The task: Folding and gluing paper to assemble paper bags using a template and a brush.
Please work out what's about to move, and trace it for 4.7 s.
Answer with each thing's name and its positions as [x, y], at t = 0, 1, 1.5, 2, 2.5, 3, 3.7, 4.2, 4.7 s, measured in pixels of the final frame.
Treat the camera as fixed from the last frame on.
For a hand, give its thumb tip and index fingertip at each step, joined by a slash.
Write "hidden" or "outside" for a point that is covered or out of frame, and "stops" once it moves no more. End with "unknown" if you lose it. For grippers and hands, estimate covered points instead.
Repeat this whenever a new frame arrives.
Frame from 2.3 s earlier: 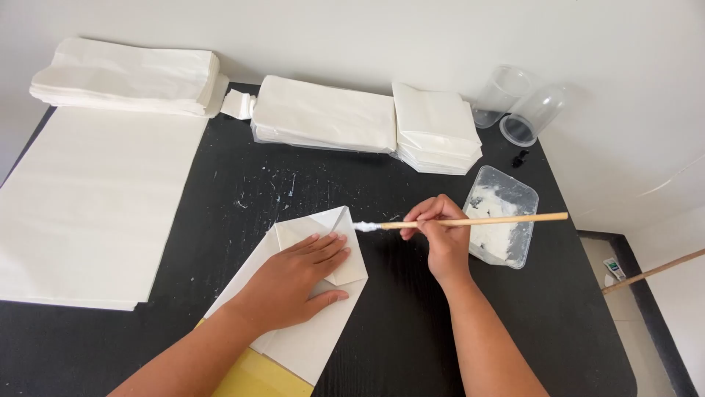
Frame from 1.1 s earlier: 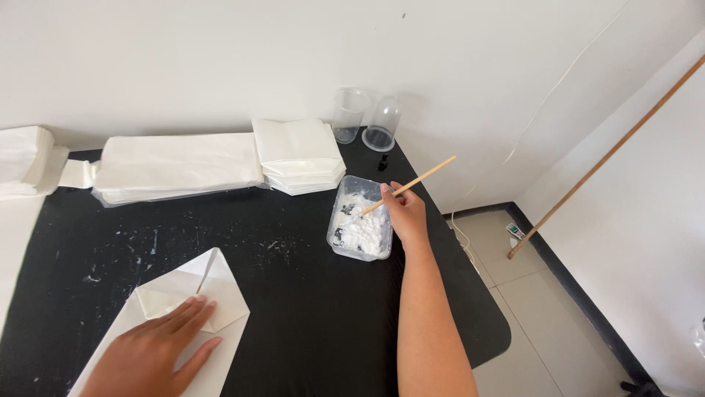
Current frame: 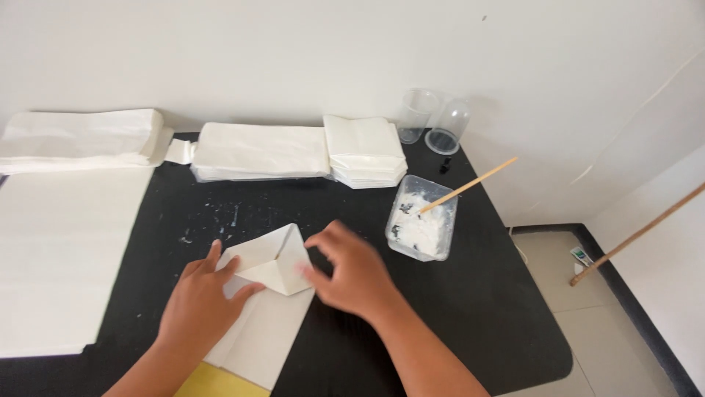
white folded paper bag: [259, 307] [307, 290] [306, 294] [306, 294] [305, 291] stops
yellow cardboard template: [226, 380] [332, 350] [328, 349] [326, 348] [312, 351] stops
left hand: [262, 286]/[236, 258] [294, 256]/[277, 227] [290, 255]/[289, 219] [291, 268]/[293, 232] [296, 274]/[301, 245] [296, 269]/[291, 244] [295, 268]/[288, 239] [286, 258]/[280, 237] [286, 259]/[287, 245]
right hand: [300, 268]/[307, 250] [313, 266]/[299, 260] stops

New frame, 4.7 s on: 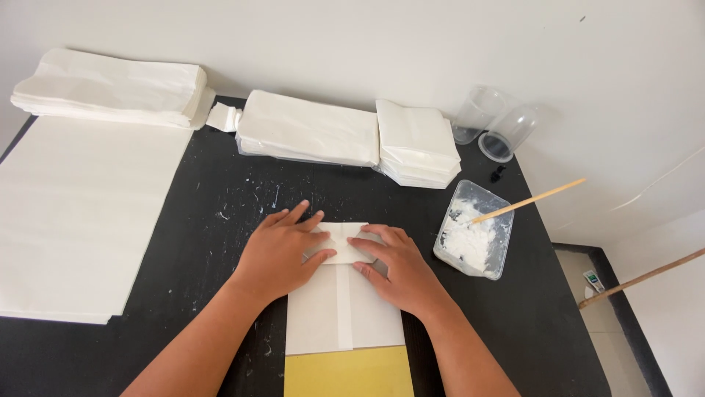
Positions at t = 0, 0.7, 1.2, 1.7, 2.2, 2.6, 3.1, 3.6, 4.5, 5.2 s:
yellow cardboard template: [346, 357] [345, 356] [344, 355] [345, 357] [341, 347] stops
left hand: [328, 253]/[328, 237] [322, 244]/[320, 226] [335, 262]/[337, 236] [332, 265]/[327, 227] [334, 261]/[332, 227] [336, 260]/[335, 228] [344, 267]/[340, 235] [347, 268]/[343, 240] [337, 266]/[338, 233] [336, 260]/[337, 234]
right hand: [357, 265]/[350, 246] [357, 263]/[346, 250] [360, 265]/[357, 238] [359, 262]/[349, 240] [360, 256]/[349, 235] [362, 255]/[347, 243] [362, 258]/[354, 229] [361, 258]/[360, 229] [361, 257]/[345, 244] [361, 257]/[351, 239]

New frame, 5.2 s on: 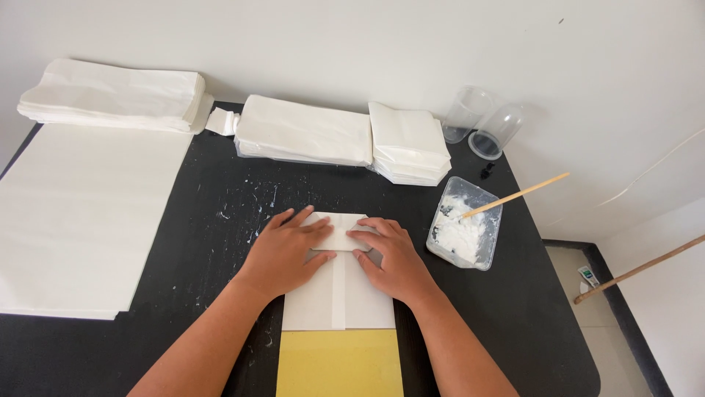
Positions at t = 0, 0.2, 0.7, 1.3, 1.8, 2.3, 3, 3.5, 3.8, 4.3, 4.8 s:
left hand: [332, 255]/[333, 231] [329, 252]/[318, 220] [332, 253]/[325, 224] [327, 252]/[320, 223] [330, 255]/[328, 226] [340, 263]/[343, 240] [338, 254]/[339, 238] [329, 249]/[320, 220] [342, 261]/[344, 238] [333, 256]/[334, 231] [326, 247]/[329, 232]

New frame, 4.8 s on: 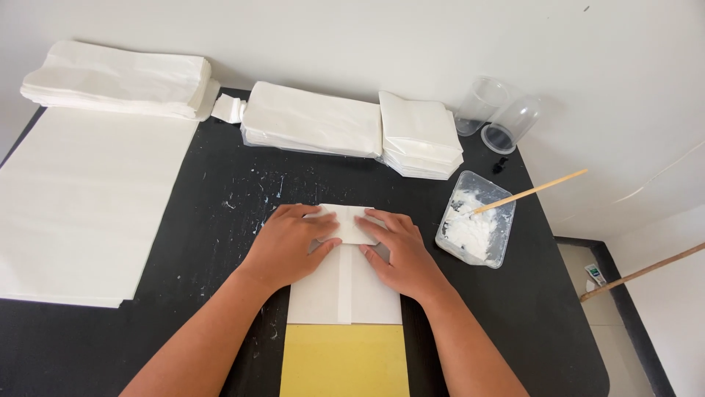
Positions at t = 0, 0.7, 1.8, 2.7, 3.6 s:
white folded paper bag: [345, 265] [345, 266] [346, 266] [347, 293] [473, 207]
yellow cardboard template: [345, 331] [344, 332] [346, 331] [344, 374] [375, 225]
left hand: [333, 242]/[337, 227] [341, 246]/[343, 227] [333, 245]/[322, 206] [335, 231]/[327, 197] [223, 172]/[318, 177]
right hand: [364, 247]/[354, 226] [362, 247]/[360, 218] [364, 251]/[370, 215] [376, 229]/[386, 213] [551, 198]/[546, 197]

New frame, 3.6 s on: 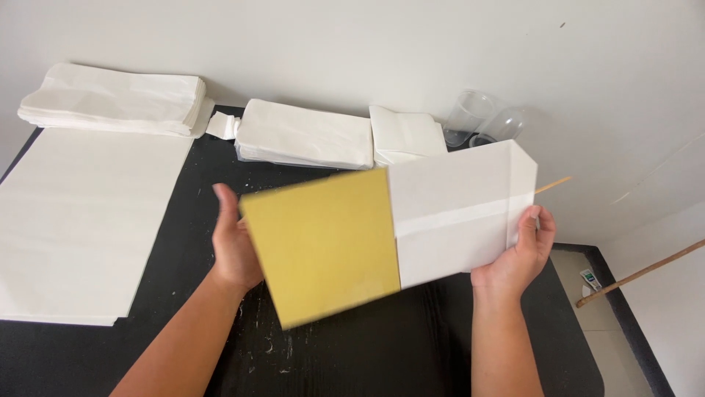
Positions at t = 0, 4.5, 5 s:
white folded paper bag: [463, 215] [403, 131] [413, 132]
yellow cardboard template: [369, 235] [310, 300] [310, 300]
left hand: [220, 187]/[313, 190] [386, 149]/[383, 137] [400, 153]/[393, 138]

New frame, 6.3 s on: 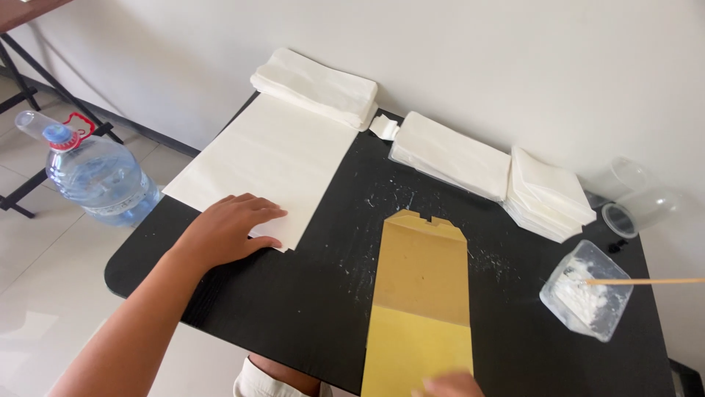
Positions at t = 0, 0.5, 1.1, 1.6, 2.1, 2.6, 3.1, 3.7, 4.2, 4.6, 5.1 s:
white paper sheet: [268, 165] [268, 165] [270, 171] [265, 170] [262, 167] [280, 207] [421, 236] [448, 274] [427, 280] [422, 279] [422, 289]
long stack of white paper bags: [315, 88] [315, 88] [315, 88] [320, 90] [320, 89] [330, 95] stops
left hand: [283, 242]/[282, 215] [286, 245]/[278, 241] [277, 217]/[278, 219] [263, 202]/[274, 202] [250, 194]/[259, 192] [228, 233]/[229, 227] [302, 219]/[333, 209] [379, 200]/[376, 199] [420, 201]/[401, 212] [393, 195]/[406, 198] [398, 237]/[408, 228]
right hand: [400, 381]/[393, 357] [304, 246]/[301, 227] [296, 224]/[295, 223] [344, 137]/[342, 112] [368, 126]/[353, 131] [330, 200]/[320, 185] [603, 254]/[607, 248] [586, 234]/[570, 230] [467, 273]/[474, 248] [473, 274]/[476, 248] [480, 274]/[485, 251]

